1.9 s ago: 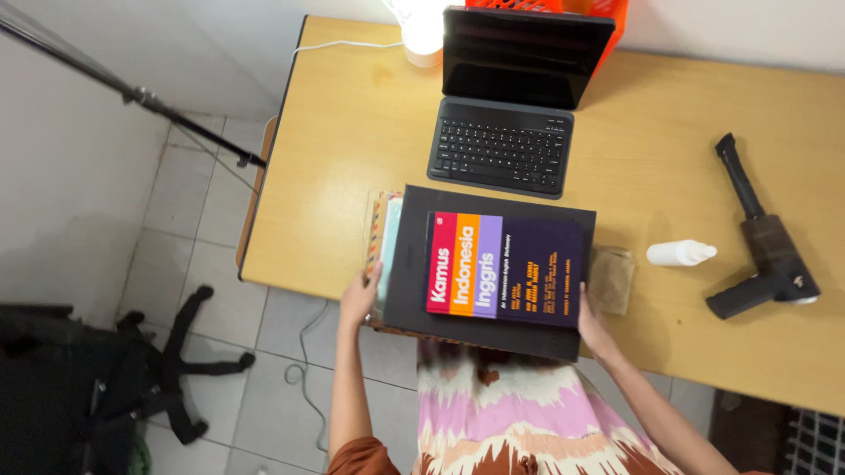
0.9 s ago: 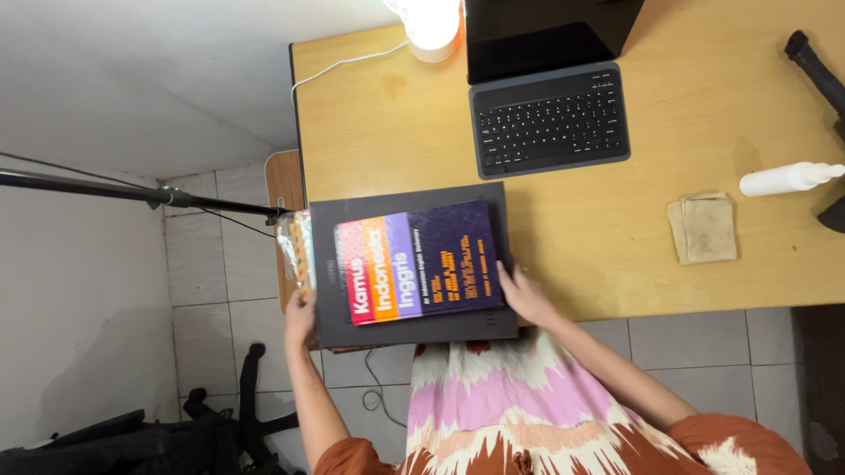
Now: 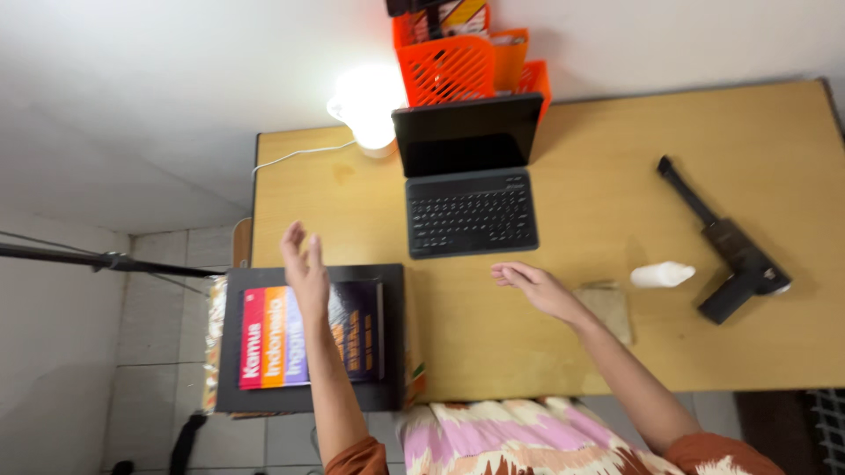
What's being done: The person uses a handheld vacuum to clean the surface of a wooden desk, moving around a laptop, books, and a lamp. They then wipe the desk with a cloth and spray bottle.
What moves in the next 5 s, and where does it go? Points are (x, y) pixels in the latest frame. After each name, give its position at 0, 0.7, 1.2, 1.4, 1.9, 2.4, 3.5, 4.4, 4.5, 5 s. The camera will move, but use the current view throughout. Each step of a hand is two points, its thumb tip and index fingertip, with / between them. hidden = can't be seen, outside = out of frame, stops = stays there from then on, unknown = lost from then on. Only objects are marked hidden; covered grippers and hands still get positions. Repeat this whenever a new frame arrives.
black tablet with keyboard case: (469, 178) (469, 178) (472, 180) (479, 197) (494, 253) (507, 263) stops
black handheld vacuum: (734, 248) (734, 248) (734, 248) (734, 248) (734, 248) (734, 248) (633, 191) (514, 157) (543, 148) (613, 192)
left hand: (311, 237)/(296, 222) (389, 140)/(383, 131) (387, 138)/(383, 137) (393, 157)/(392, 155) (411, 223)/(403, 217) (490, 209)/(480, 212) (483, 218)/(470, 183) stops
right hand: (506, 271)/(494, 269) (553, 112)/(549, 98) (549, 114)/(540, 109) (556, 130)/(546, 126) (578, 201)/(571, 194) (611, 232)/(604, 218) (661, 214)/(675, 204) (545, 179)/(550, 157) (572, 181)/(577, 163) (641, 219)/(651, 197)

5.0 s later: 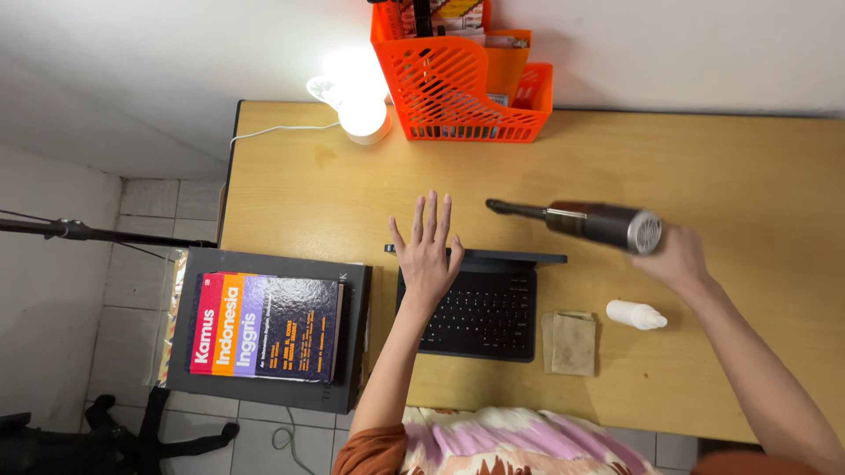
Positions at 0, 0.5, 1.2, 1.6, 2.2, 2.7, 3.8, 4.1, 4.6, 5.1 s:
black handheld vacuum: (601, 223) (560, 192) (572, 181) (648, 156) (671, 194) (713, 230) (710, 256) stops
orange file organizer: (457, 84) (457, 84) (457, 84) (457, 84) (457, 84) (457, 84) (460, 80) (495, 87) (660, 96) (666, 94)
right hand: (630, 251)/(644, 229) (588, 220)/(599, 209) (594, 213)/(611, 210) (663, 190)/(683, 188) (686, 232)/(706, 227) (710, 270)/(718, 269) (540, 101)/(551, 96) (577, 105)/(581, 106) (732, 120)/(727, 125) (731, 295)/(749, 314)

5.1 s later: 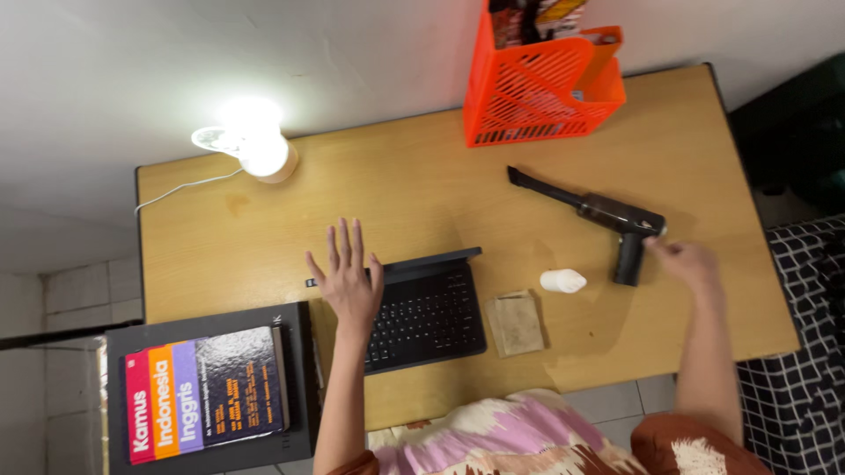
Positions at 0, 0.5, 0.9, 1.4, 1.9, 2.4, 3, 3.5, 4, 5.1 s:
black handheld vacuum: (611, 214) (587, 188) (455, 182) (393, 129) (402, 163) (485, 172) (418, 148) (399, 167) (473, 158) (413, 193)
right hand: (643, 238)/(663, 251) (606, 222)/(615, 211) (491, 195)/(501, 178) (423, 162)/(436, 150) (434, 180)/(441, 167) (511, 188)/(525, 176) (445, 181)/(453, 169) (428, 175)/(434, 159) (498, 185)/(507, 170) (450, 202)/(453, 186)

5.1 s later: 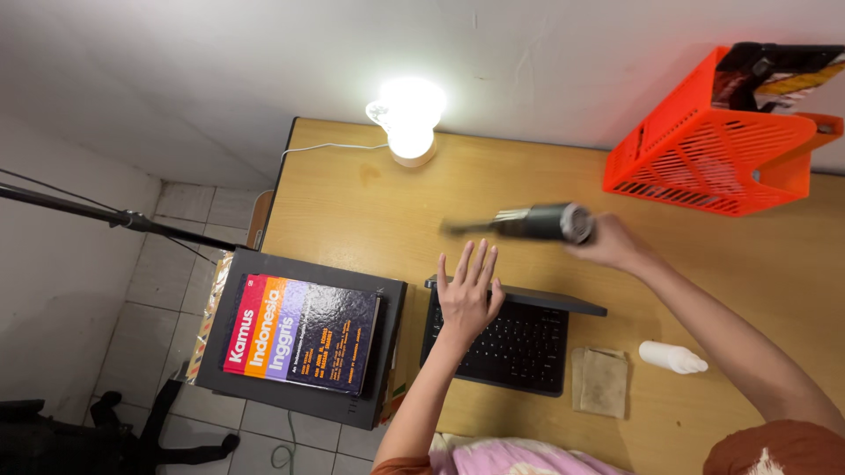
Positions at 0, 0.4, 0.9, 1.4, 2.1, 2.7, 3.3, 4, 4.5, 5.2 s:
black tablet with keyboard case: (504, 319) (504, 319) (504, 319) (504, 319) (504, 319) (504, 319) (504, 319) (504, 319) (513, 314) (516, 289)
black handheld vacuum: (536, 223) (501, 216) (606, 202) (651, 213) (793, 380) (771, 378) (778, 359) stops
orange file organizer: (714, 145) (714, 145) (714, 145) (714, 145) (714, 145) (714, 145) (720, 146) (541, 122) (536, 107) (536, 107)
left hand: (494, 278)/(492, 246) (495, 280)/(494, 248) (496, 279)/(496, 249) (497, 277)/(498, 249) (485, 272)/(487, 247) (483, 271)/(485, 247) (490, 275)/(490, 249) (496, 269)/(494, 244) (493, 259)/(486, 257) (436, 233)/(434, 221)
right hand: (571, 245)/(578, 231) (538, 234)/(545, 222) (625, 232)/(637, 222) (663, 248)/(681, 230) (747, 393)/(755, 391) (730, 392)/(749, 430) (811, 171)/(776, 173) (619, 152)/(605, 170) (664, 275)/(612, 257) (630, 243)/(606, 240)

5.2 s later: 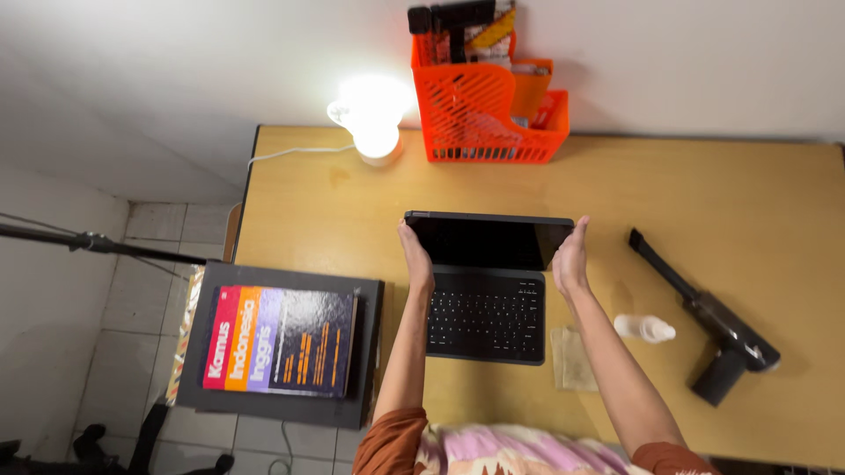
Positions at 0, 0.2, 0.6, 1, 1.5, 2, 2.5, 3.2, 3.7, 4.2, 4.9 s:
black tablet with keyboard case: (487, 274) (489, 230) (492, 199) (481, 189) stops
black handheld vacuum: (721, 323) (721, 323) (721, 323) (721, 323) (721, 323) (716, 324) (778, 285) (300, 298) (303, 296) (292, 304) (292, 304)
white spray bottle: (643, 327) (643, 327) (643, 327) (643, 327) (643, 327) (643, 327) (643, 327) (643, 327) (643, 327) (643, 327) (672, 317)
left hand: (405, 226)/(403, 215) (410, 183)/(407, 177) (412, 149)/(416, 140) (414, 153)/(400, 140) (522, 291)/(516, 265) (616, 346)/(600, 311) (519, 335)/(501, 309) (266, 321)/(238, 300) (304, 314)/(281, 289) (507, 333)/(507, 301) (566, 336)/(556, 310)
right hand: (590, 220)/(569, 220) (594, 174)/(583, 179) (597, 131)/(591, 134) (611, 142)/(593, 147) (777, 294)/(743, 295) (696, 349)/(759, 369) (759, 339)/(811, 334) (333, 331)/(361, 283) (351, 333)/(369, 282) (591, 348)/(615, 321) (676, 317)/(715, 287)

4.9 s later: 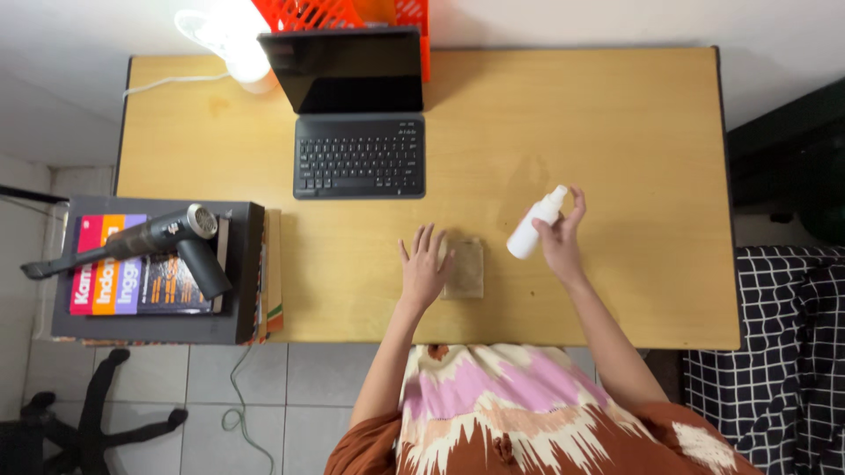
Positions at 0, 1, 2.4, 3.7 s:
white spray bottle: (536, 222) (602, 169) (579, 283) (490, 219)
folded beige cloth: (462, 269) (394, 262) (305, 229) (348, 233)
left hand: (451, 255)/(441, 232) (384, 252)/(373, 240) (300, 229)/(291, 220) (336, 239)/(322, 226)
right hand: (534, 219)/(567, 187) (586, 159)/(611, 142) (564, 278)/(576, 263) (480, 230)/(493, 183)

